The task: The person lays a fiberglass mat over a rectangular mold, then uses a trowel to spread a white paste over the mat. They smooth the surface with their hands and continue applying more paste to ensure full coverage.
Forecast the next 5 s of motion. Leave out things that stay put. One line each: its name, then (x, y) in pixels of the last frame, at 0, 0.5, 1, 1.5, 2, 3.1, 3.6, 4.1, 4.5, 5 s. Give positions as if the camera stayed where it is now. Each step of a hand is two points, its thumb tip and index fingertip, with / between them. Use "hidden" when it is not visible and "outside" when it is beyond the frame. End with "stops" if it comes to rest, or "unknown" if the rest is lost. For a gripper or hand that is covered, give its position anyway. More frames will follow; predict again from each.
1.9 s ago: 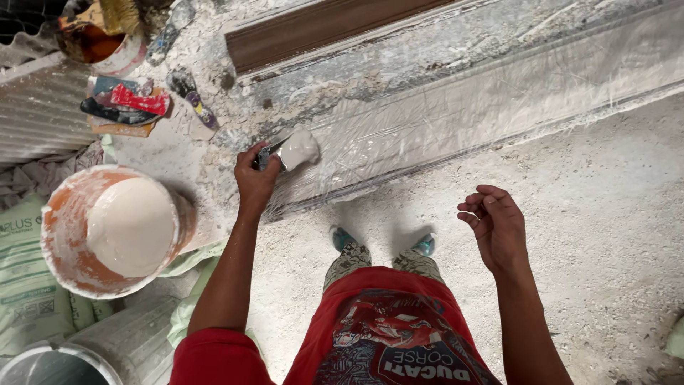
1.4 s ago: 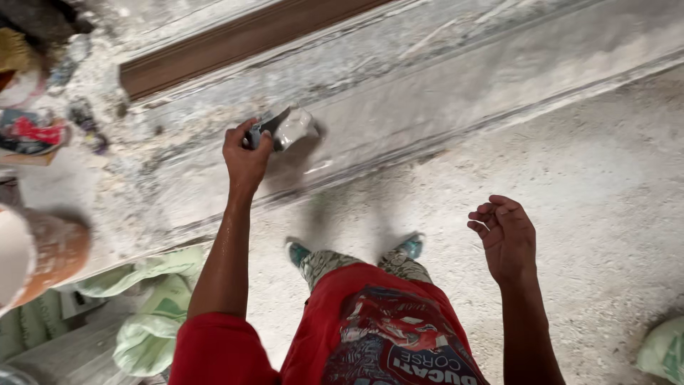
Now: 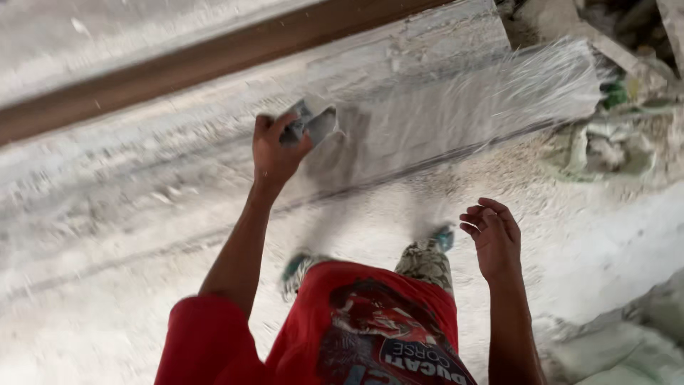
gray plastic scoop: (309, 123) (441, 74) (527, 50) (529, 76) (361, 134) outside outside outside outside outside
left hand: (306, 135)/(294, 116) (440, 92)/(433, 68) (528, 77)/(524, 50) (544, 95)/(538, 69) (387, 144)/(365, 127) (7, 294)/outside outside outside outside outside
right hand: (488, 213)/(481, 203) (622, 174)/(610, 166) (637, 177)/(621, 169) (620, 172)/(604, 165) (528, 152)/(515, 148) (106, 233)/(103, 231) outside outside outside outside

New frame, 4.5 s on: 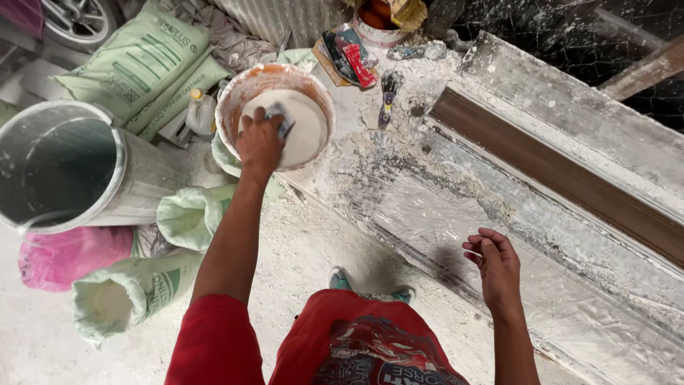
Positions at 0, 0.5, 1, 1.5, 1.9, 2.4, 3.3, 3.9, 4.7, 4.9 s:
gray plastic scoop: (279, 120) (289, 152) (291, 111) (286, 110) (332, 119) (391, 196) (392, 202) (465, 239) (660, 353) outside
left hand: (280, 141)/(282, 120) (288, 130)/(284, 129) (270, 120)/(271, 109) (269, 119)/(267, 110) (307, 129)/(311, 115) (371, 196)/(372, 184) (384, 197)/(382, 184) (460, 235)/(458, 218) (660, 354)/(653, 328) outside
right hand: (486, 241)/(480, 232) (473, 242)/(467, 232) (473, 248)/(467, 238) (470, 261)/(464, 250) (482, 272)/(476, 262) (511, 334)/(505, 323) outside/(510, 379) outside outside outside

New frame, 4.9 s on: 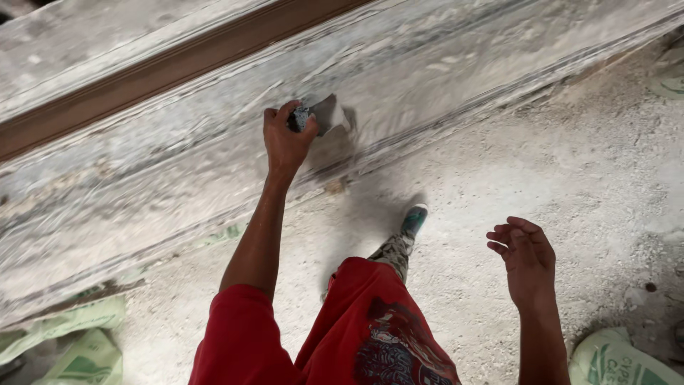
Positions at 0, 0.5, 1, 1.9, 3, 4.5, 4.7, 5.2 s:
gray plastic scoop: (317, 115) (457, 58) outside outside outside (289, 123) (203, 149) (10, 245)
left hand: (313, 119)/(299, 104) (459, 65)/(443, 45) outside outside outside (298, 130)/(268, 123) (225, 154)/(195, 147) (37, 250)/(1, 254)
right hand: (518, 232)/(512, 221) (625, 148)/(613, 141) outside outside outside (316, 123)/(306, 125) (274, 127)/(266, 128) (166, 204)/(151, 188)

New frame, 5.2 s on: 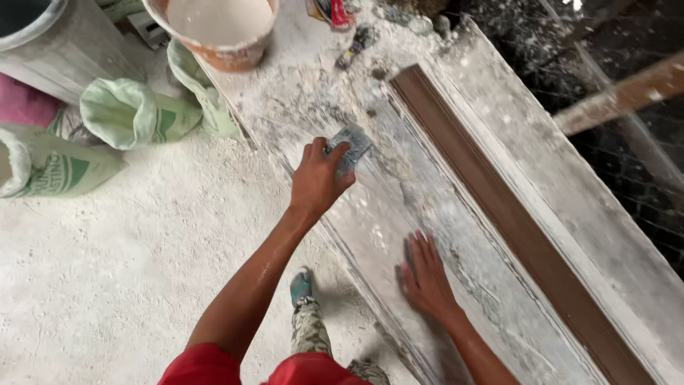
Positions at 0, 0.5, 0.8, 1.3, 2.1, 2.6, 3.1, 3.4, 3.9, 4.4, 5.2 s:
gray plastic scoop: (348, 148) (296, 100) (291, 83) (289, 73) (284, 84) hidden hidden hidden hidden hidden hidden
left hand: (347, 173)/(340, 144) (283, 105)/(276, 107) (283, 91)/(274, 94) (283, 74)/(270, 76) (296, 191)/(276, 173) (329, 267)/(308, 243) outside outside outside outside outside
right hand: (404, 264)/(412, 237) (322, 192)/(328, 160) (329, 171)/(337, 143) (333, 184)/(340, 156) (332, 173)/(336, 144) (402, 263)/(401, 231) outside/(496, 370) outside outside outside outside

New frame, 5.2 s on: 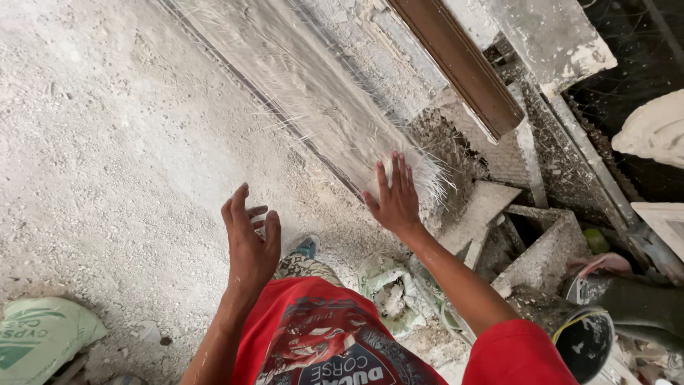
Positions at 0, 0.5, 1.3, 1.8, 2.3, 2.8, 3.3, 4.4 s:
left hand: (272, 215)/(245, 186) (264, 232)/(234, 206) (267, 211)/(239, 184) (188, 146)/(160, 115) (47, 52)/(5, 19) outside outside outside
right hand: (367, 192)/(383, 160) (344, 167)/(356, 130) (328, 146)/(337, 108) (254, 69)/(262, 22) outside outside outside outside

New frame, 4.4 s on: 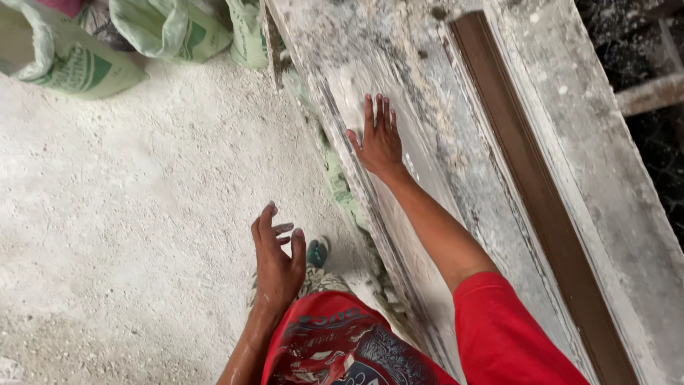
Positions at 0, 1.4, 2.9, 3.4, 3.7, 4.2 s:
left hand: (298, 234)/(272, 208) (346, 87)/(356, 64) (375, 97)/(394, 122) (435, 219)/(438, 228) (412, 176)/(421, 186) (410, 170)/(422, 187)
right hand: (347, 131)/(370, 93) (362, 115)/(388, 107) (381, 166)/(409, 184) (403, 201)/(430, 223) (407, 201)/(437, 217) (431, 224)/(450, 249)

